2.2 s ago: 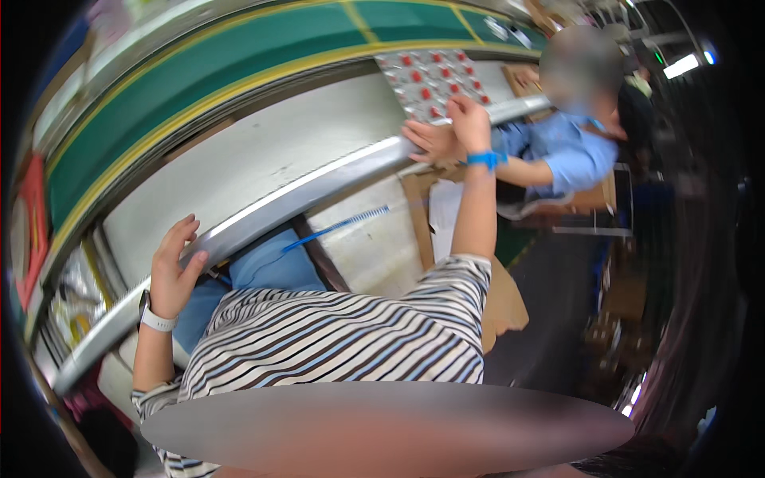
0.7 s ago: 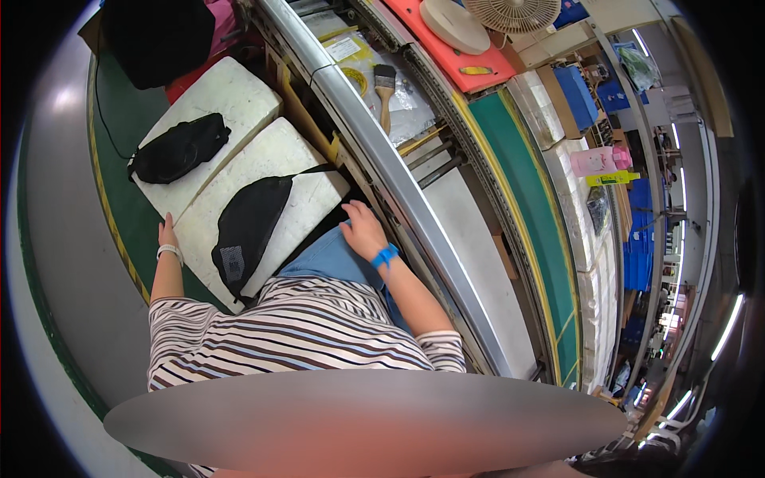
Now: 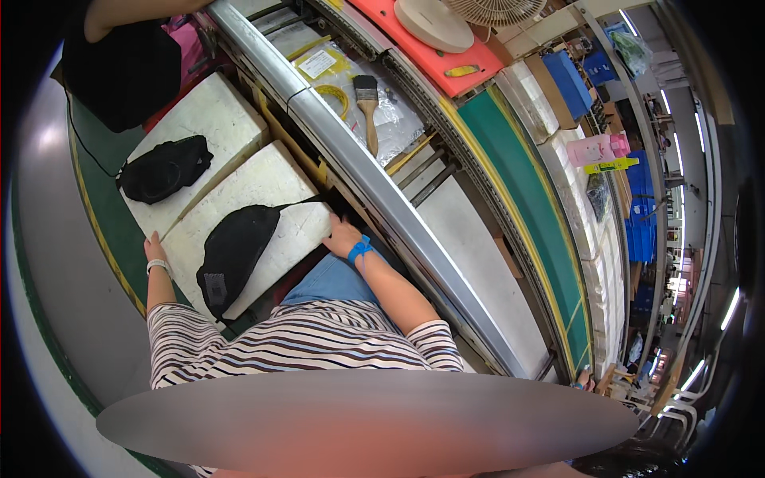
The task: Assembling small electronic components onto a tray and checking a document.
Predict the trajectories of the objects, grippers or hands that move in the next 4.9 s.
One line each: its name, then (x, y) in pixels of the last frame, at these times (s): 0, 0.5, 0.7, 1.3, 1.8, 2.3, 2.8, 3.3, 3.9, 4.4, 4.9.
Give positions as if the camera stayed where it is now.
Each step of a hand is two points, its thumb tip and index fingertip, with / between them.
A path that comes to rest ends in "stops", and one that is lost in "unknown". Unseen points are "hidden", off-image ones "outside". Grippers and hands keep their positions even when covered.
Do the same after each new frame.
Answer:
clear plastic bag: hidden hidden hidden hidden hidden outside outside outside outside outside (302, 65)
pile of small blue components: hidden hidden hidden hidden hidden outside outside outside outside outside (306, 94)
white foam box: (247, 231) (248, 225) (256, 225) (266, 210) (256, 216) (250, 223) (242, 223) (249, 206) stops
white foam box: (194, 153) (194, 153) (207, 145) (195, 142) (200, 150) stops
left hand: (153, 228)/(147, 235) (152, 224)/(144, 237) (159, 193)/(139, 185) (256, 143)/(259, 130) (194, 148)/(181, 129) (161, 210)/(147, 231) (152, 216)/(137, 233) (336, 108)/(341, 84) (480, 148)/(491, 113) (281, 90)/(223, 72) (312, 65)/(310, 71)
right hand: (322, 241)/(332, 212) (314, 226)/(323, 204) (322, 232)/(334, 208) (323, 232)/(331, 211) (324, 235)/(333, 220) (325, 235)/(336, 221) (318, 238)/(328, 214) (447, 262)/(447, 252) (466, 250)/(464, 245) stops

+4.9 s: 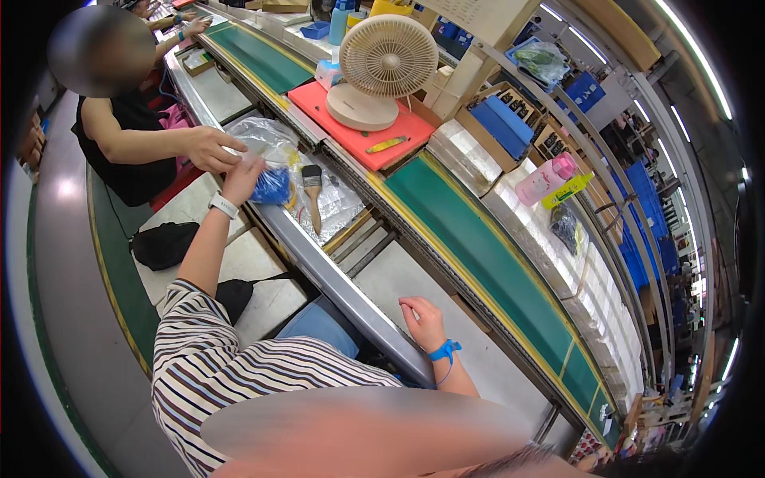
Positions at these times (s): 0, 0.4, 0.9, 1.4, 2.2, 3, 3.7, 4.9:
clear plastic bag: (265, 161) (425, 251) (531, 284) (503, 253) (482, 264) (480, 261) (481, 262) (499, 262)
pile of small blue components: (270, 186) (400, 286) (510, 293) (507, 260) (493, 267) (492, 266) (490, 262) (503, 279)
left hand: (262, 162)/(264, 167) (417, 260)/(413, 264) (462, 260)/(466, 245) (461, 268)/(462, 264) (458, 273)/(449, 281) (455, 262)/(453, 272) (447, 249)/(445, 261) (453, 262)/(448, 275)
right hand: (405, 306)/(403, 303) (432, 287)/(458, 252) (582, 277)/(571, 277) (498, 264)/(492, 264) (443, 278)/(447, 283) (469, 261)/(466, 276) (502, 260)/(497, 264) (534, 267)/(537, 269)

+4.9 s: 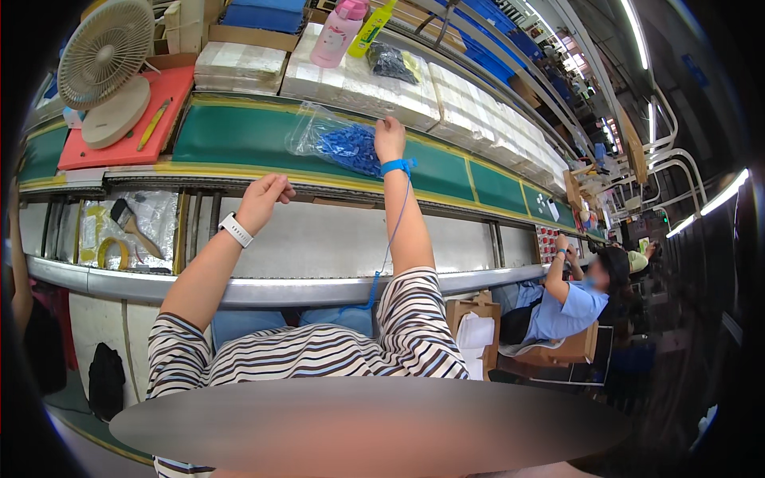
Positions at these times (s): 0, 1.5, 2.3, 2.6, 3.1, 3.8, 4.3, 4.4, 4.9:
clear plastic bag: (335, 137) (316, 125) (326, 116) (331, 114) (354, 110) (383, 125) (379, 123) (378, 120) (396, 113)
pile of small blue components: (351, 148) (312, 135) (312, 131) (310, 132) (308, 135) (316, 138) stops
left hand: (282, 176)/(289, 190) (295, 193)/(290, 166) stops
right hand: (376, 117)/(381, 117) (343, 77)/(352, 79) (355, 67)/(367, 68) (359, 64)/(368, 64) (379, 62)/(390, 63) (405, 69)/(412, 70) (405, 71)/(409, 73) (406, 68)/(408, 68) (446, 84)/(454, 85)

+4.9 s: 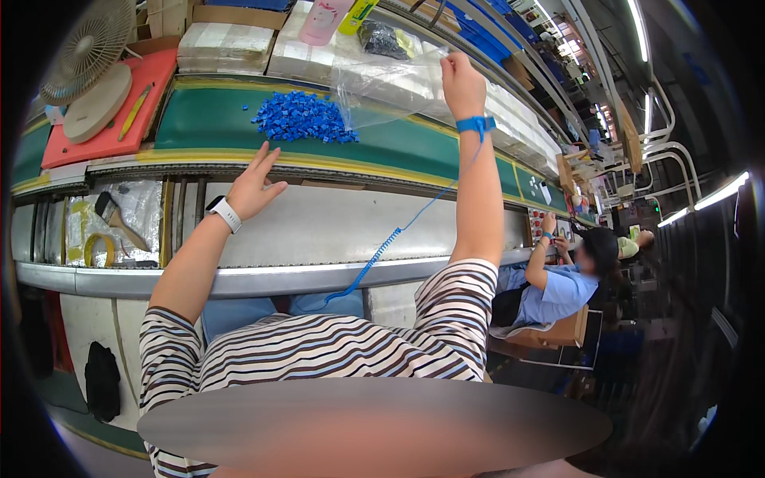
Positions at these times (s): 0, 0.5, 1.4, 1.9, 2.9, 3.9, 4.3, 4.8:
clear plastic bag: (388, 92) (340, 135) (241, 212) (238, 272) (459, 309) hidden hidden hidden
printed paper document: hidden hidden hidden (44, 225) (99, 148) (287, 193) (321, 208) (296, 158)
left hand: (283, 185)/(278, 148) (274, 149)/(255, 111) (181, 227)/(178, 237) (208, 313)/(213, 309) (109, 182)/(114, 170) (248, 217)/(249, 198) (289, 230)/(291, 215) (277, 186)/(277, 174)
right hand: (441, 63)/(449, 64) (417, 120)/(418, 118) (312, 198)/(303, 198) (283, 220)/(275, 217) (457, 337)/(458, 333) (330, 403)/(326, 402) (395, 360)/(393, 368) (351, 191)/(346, 164)

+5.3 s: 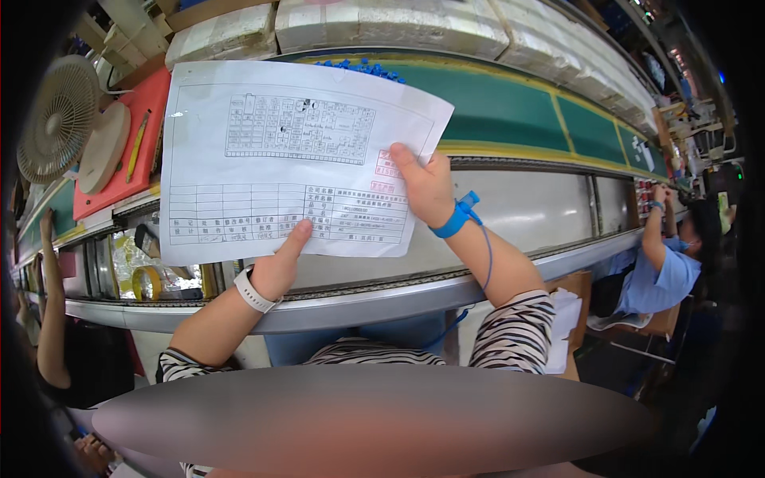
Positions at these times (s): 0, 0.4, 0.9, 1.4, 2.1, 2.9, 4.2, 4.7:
printed paper document: (299, 161) (293, 169) (296, 166) (296, 169) (292, 169) (293, 169) (398, 303) (403, 299)
left hand: (305, 225)/(308, 211) (299, 229)/(300, 205) (296, 226)/(297, 203) (301, 228)/(300, 204) (301, 229)/(303, 206) (303, 229)/(305, 204) (340, 291)/(358, 272) (347, 272)/(361, 254)
right hand: (396, 148)/(383, 142) (393, 152)/(381, 145) (397, 149)/(383, 141) (397, 151)/(382, 144) (396, 150)/(382, 145) (391, 153)/(380, 143) (427, 108)/(419, 107) (399, 112)/(406, 107)

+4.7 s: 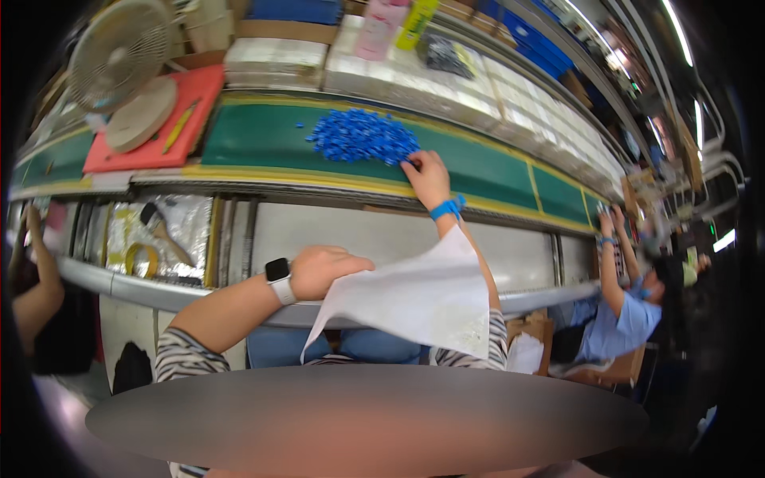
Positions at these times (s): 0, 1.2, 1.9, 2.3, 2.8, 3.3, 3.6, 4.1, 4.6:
printed paper document: (406, 299) (373, 314) (352, 192) (319, 171) (348, 183) (344, 173) (337, 186) (336, 193) (339, 194)
single small blue component: (410, 161) (414, 190) hidden hidden hidden hidden hidden hidden hidden
left hand: (352, 282)/(369, 267) (342, 293)/(356, 276) (331, 240)/(338, 227) (318, 220)/(322, 207) (311, 396)/(326, 389) unknown
right hand: (406, 164)/(412, 160) (415, 196)/(419, 185) (416, 178)/(417, 170) (434, 173)/(411, 168) (410, 203)/(402, 192) (400, 194)/(393, 180) stops

